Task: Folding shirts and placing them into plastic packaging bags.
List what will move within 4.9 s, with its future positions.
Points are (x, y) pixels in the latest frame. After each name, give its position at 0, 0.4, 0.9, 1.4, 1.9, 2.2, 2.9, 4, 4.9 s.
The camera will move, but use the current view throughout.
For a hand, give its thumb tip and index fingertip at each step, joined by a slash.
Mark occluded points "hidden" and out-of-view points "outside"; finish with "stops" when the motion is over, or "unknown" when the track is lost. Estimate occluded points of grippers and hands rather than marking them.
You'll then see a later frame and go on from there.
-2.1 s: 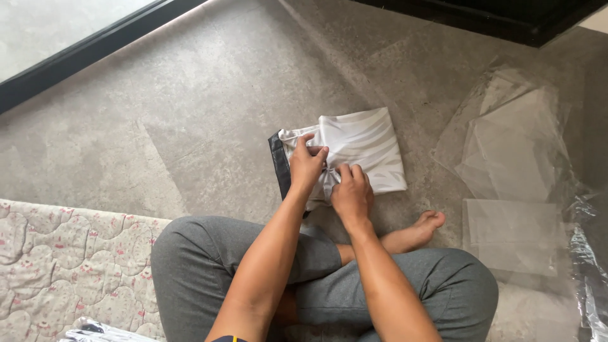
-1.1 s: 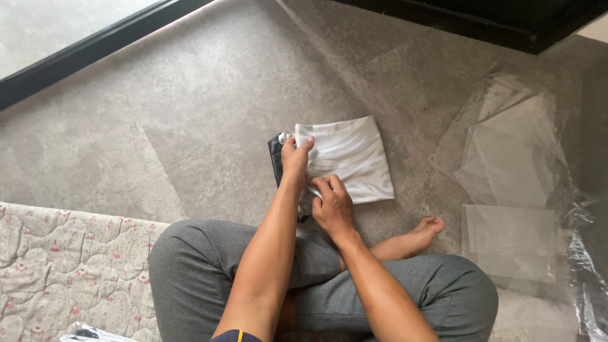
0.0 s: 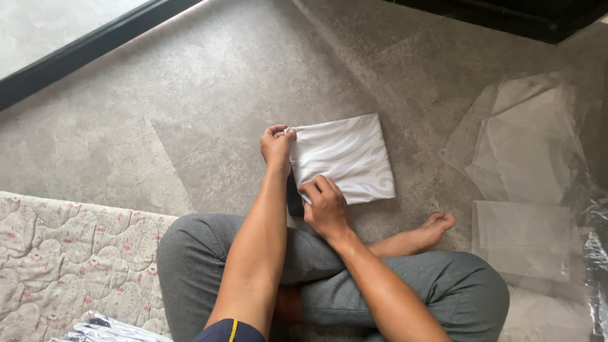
white polo shirt with black collar: (339, 161) (338, 159) (342, 151) (341, 151) (344, 149) (345, 132) (343, 134) stops
left hand: (295, 132)/(285, 128) (287, 135)/(280, 127) (287, 134)/(280, 128) (286, 133)/(282, 127) (286, 139)/(282, 136) (288, 160)/(284, 158) (296, 149)/(287, 157) (295, 165)/(295, 154) (299, 179)/(305, 168)
right hand: (308, 204)/(300, 191) (313, 202)/(306, 197) (314, 202)/(309, 197) (303, 211)/(307, 207) (327, 213)/(324, 211) (364, 190)/(362, 189) (373, 175)/(382, 169) (369, 176)/(383, 166) (358, 195)/(360, 185)

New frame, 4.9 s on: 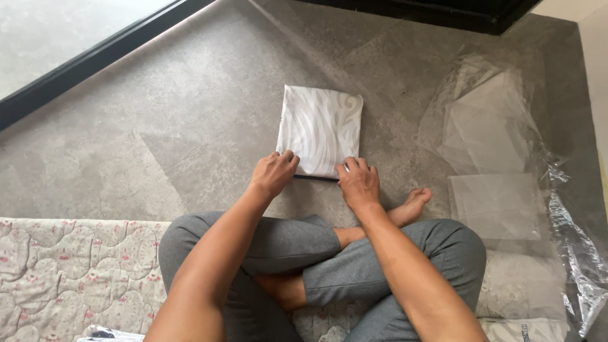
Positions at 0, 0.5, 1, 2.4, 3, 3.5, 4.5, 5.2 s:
white polo shirt with black collar: (320, 131) (321, 132) (324, 129) (323, 124) (321, 173) (318, 155) (317, 138) (320, 124)
left hand: (284, 174)/(289, 163) (284, 168)/(289, 163) (283, 165)/(290, 158) (282, 156)/(279, 151) (270, 146)/(273, 143) (281, 115)/(278, 116) (292, 136)/(282, 137) (290, 138)/(282, 143)
right hand: (341, 183)/(341, 173) (337, 186)/(341, 173) (354, 178)/(350, 170) (360, 163)/(362, 159) (376, 149)/(377, 148) (367, 125)/(367, 122) (350, 145)/(367, 127) (352, 142)/(369, 131)

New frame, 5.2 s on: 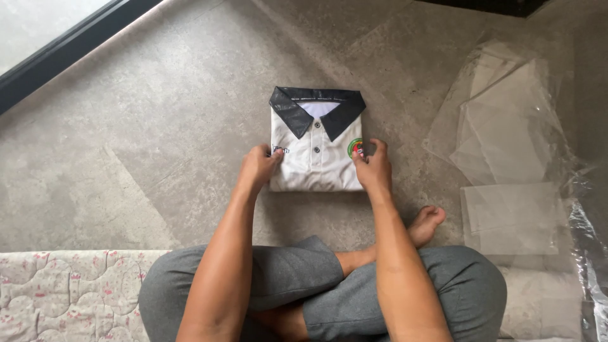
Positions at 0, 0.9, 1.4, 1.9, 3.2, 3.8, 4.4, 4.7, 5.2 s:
white polo shirt with black collar: (316, 142) (315, 150) (317, 153) (317, 154) (316, 153) (318, 162) stops
left hand: (282, 155)/(273, 158) (312, 162)/(293, 135) (313, 160)/(281, 130) (309, 157)/(281, 129) (320, 155)/(309, 131) (381, 228)/(381, 224) outside outside/(576, 315) outside/(564, 337)
right hand: (353, 156)/(371, 142) (317, 164)/(332, 138) (337, 156)/(360, 137) (332, 155)/(356, 135) (363, 149)/(372, 136) (413, 177)/(413, 166) (554, 318)/(573, 300) (531, 336)/(575, 328) outside

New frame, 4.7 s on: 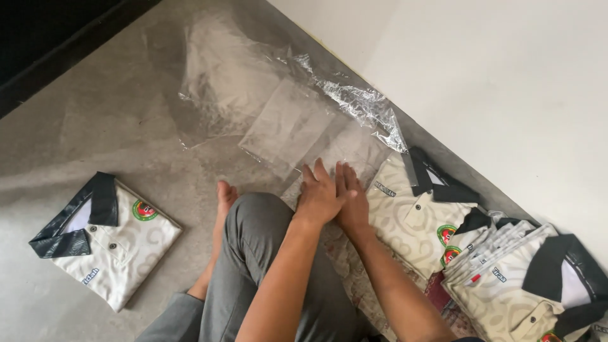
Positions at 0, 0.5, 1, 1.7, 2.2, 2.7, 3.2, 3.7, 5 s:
white polo shirt with black collar: (107, 239) (107, 239) (107, 239) (107, 239) (107, 239) (107, 239) (107, 239) (107, 239) (78, 235)
clear plastic packaging bag: (342, 157) (351, 164) (362, 167) (371, 160) (370, 156) (322, 181) (216, 230) (37, 294) outside
left hand: (349, 190)/(316, 161) (343, 203)/(335, 177) (345, 211)/(340, 182) (348, 185)/(358, 181) (364, 193)/(348, 167) (266, 175)/(270, 167) (131, 209)/(133, 203) (16, 307)/(9, 296) (95, 297)/(52, 294)
right hand: (328, 195)/(339, 163) (356, 189)/(351, 185) (352, 191)/(348, 184) (368, 190)/(395, 166) (389, 162)/(410, 142) (369, 160)/(366, 144) (280, 186)/(277, 176) (137, 207)/(130, 189) (109, 261)/(92, 247)

